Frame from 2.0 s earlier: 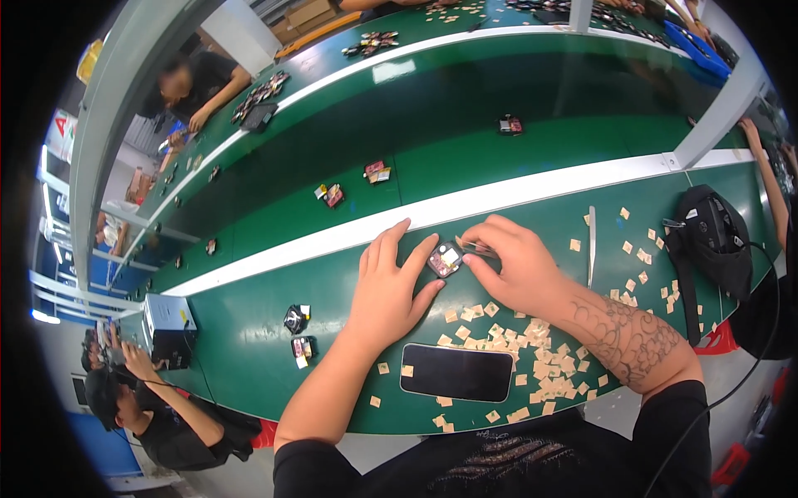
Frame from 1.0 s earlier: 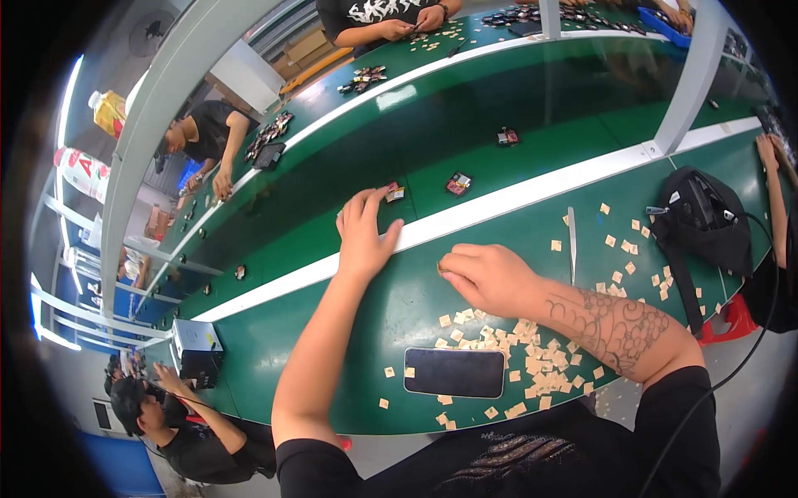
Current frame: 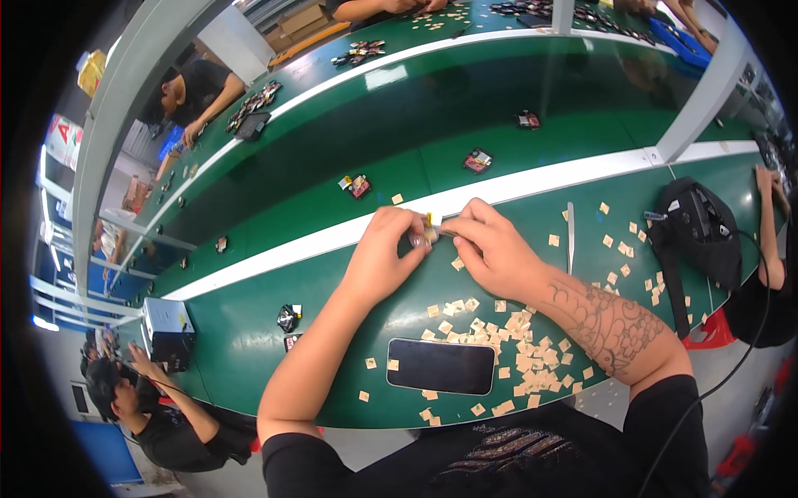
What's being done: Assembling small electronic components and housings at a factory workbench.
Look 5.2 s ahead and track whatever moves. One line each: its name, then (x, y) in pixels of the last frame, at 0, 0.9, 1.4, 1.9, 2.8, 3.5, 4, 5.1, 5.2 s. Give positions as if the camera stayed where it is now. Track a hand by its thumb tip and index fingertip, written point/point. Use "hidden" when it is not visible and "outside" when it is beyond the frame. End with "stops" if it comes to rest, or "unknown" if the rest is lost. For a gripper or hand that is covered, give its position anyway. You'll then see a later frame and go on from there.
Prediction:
small black electronic module: (423, 234) (383, 275) (393, 273) (402, 274) (402, 272) (408, 276) (407, 281) (431, 267) (430, 270)
metal tweezers: (446, 233) (450, 266) (464, 283) (467, 272) (456, 285) (458, 278) (458, 273) (451, 247) (444, 245)
left hand: (424, 249)/(416, 233) (428, 292)/(427, 249) (427, 291)/(423, 256) (429, 297)/(427, 279) (430, 295)/(427, 283) (428, 297)/(426, 279) (432, 295)/(425, 272) (422, 293)/(425, 276) (419, 291)/(422, 274)
right hand: (458, 242)/(442, 232) (457, 269)/(445, 260) (452, 277)/(441, 262) (453, 275)/(445, 261) (448, 276)/(433, 263) (447, 282)/(433, 265) (450, 278)/(435, 263) (443, 261)/(444, 244) (437, 252)/(439, 239)

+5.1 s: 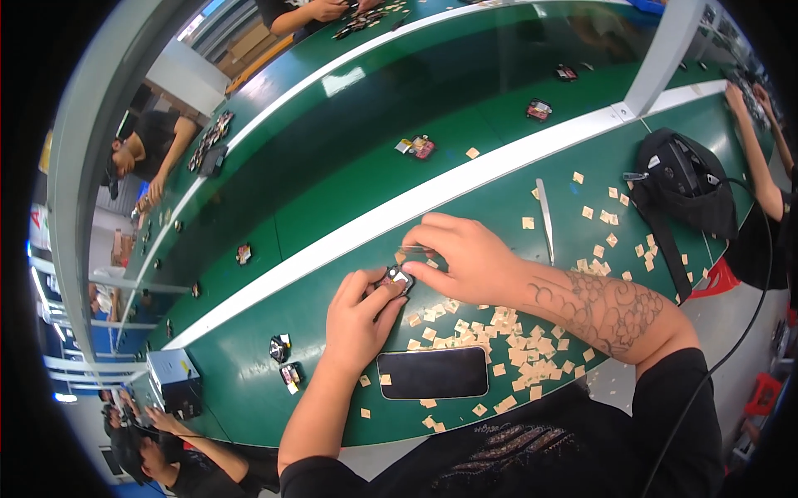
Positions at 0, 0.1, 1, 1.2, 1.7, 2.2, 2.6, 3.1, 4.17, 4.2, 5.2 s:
small black electronic module: (398, 279) (401, 281) hidden hidden (387, 171) stops
small black electronic module: (420, 147) (420, 147) (420, 147) (420, 147) (398, 224) (395, 264) (414, 266) (421, 271) (416, 278) (415, 278) (428, 280)
metal tweezers: (420, 250) (413, 249) hidden hidden hidden (404, 263) (416, 281) (422, 275) (431, 265) stops
left hand: (402, 301)/(401, 284) (398, 299)/(398, 283) (360, 160)/(352, 140) (437, 151)/(432, 112) (414, 241)/(412, 203) (393, 297)/(373, 239) (399, 295)/(387, 261) (409, 296)/(392, 267) (405, 303)/(388, 274) (405, 304)/(388, 274) (411, 306)/(400, 282)
right hand: (415, 266)/(412, 248) (406, 258)/(406, 245) (387, 260)/(391, 259) (387, 270)/(394, 270) (395, 289)/(388, 282) (420, 267)/(396, 258) (426, 284)/(414, 278) (430, 275)/(424, 269) (426, 274)/(418, 267) (425, 272)/(418, 264) (423, 277)/(413, 263)

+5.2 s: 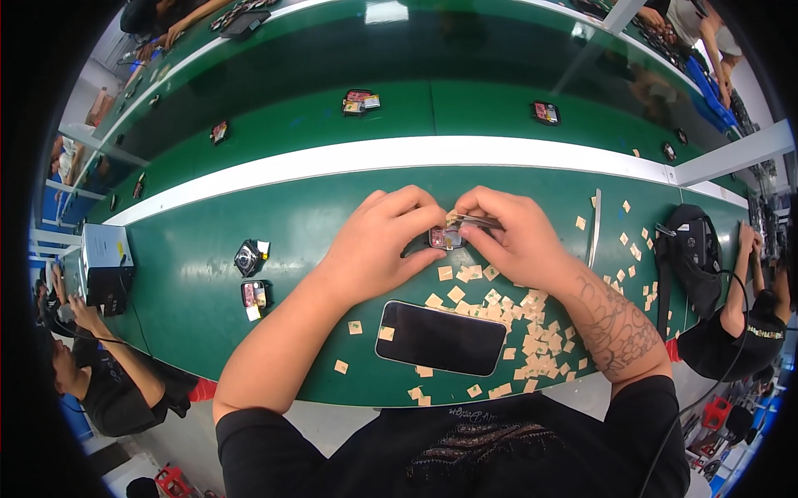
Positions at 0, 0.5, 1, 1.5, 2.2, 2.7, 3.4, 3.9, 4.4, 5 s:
small black electronic module: (445, 235) (442, 225) (438, 226) (446, 232) (447, 234) (452, 234) (441, 236) (434, 234) (404, 141) hidden
small black electronic module: (359, 102) (359, 102) (359, 102) (359, 102) (359, 102) (359, 102) (359, 102) (359, 102) (359, 102) (513, 130)
metal tweezers: (478, 222) (490, 216) (470, 230) (475, 229) (480, 227) (482, 230) (485, 240) (467, 222) (449, 223) hidden
left hand: (435, 258)/(438, 227) (435, 249)/(442, 232) (437, 249)/(441, 231) (440, 250)/(439, 227) (441, 253)/(447, 218) (448, 258)/(452, 218) (440, 258)/(441, 218) (426, 259)/(434, 239) (410, 161)/(413, 121) (463, 146)/(478, 109)
right hand: (463, 232)/(461, 212) (473, 226)/(462, 206) (467, 233)/(455, 214) (455, 234)/(453, 214) (464, 229)/(458, 216) (469, 234)/(462, 221) (465, 256)/(458, 215) (458, 233)/(456, 209) (448, 228)/(441, 218) (444, 218)/(436, 207)

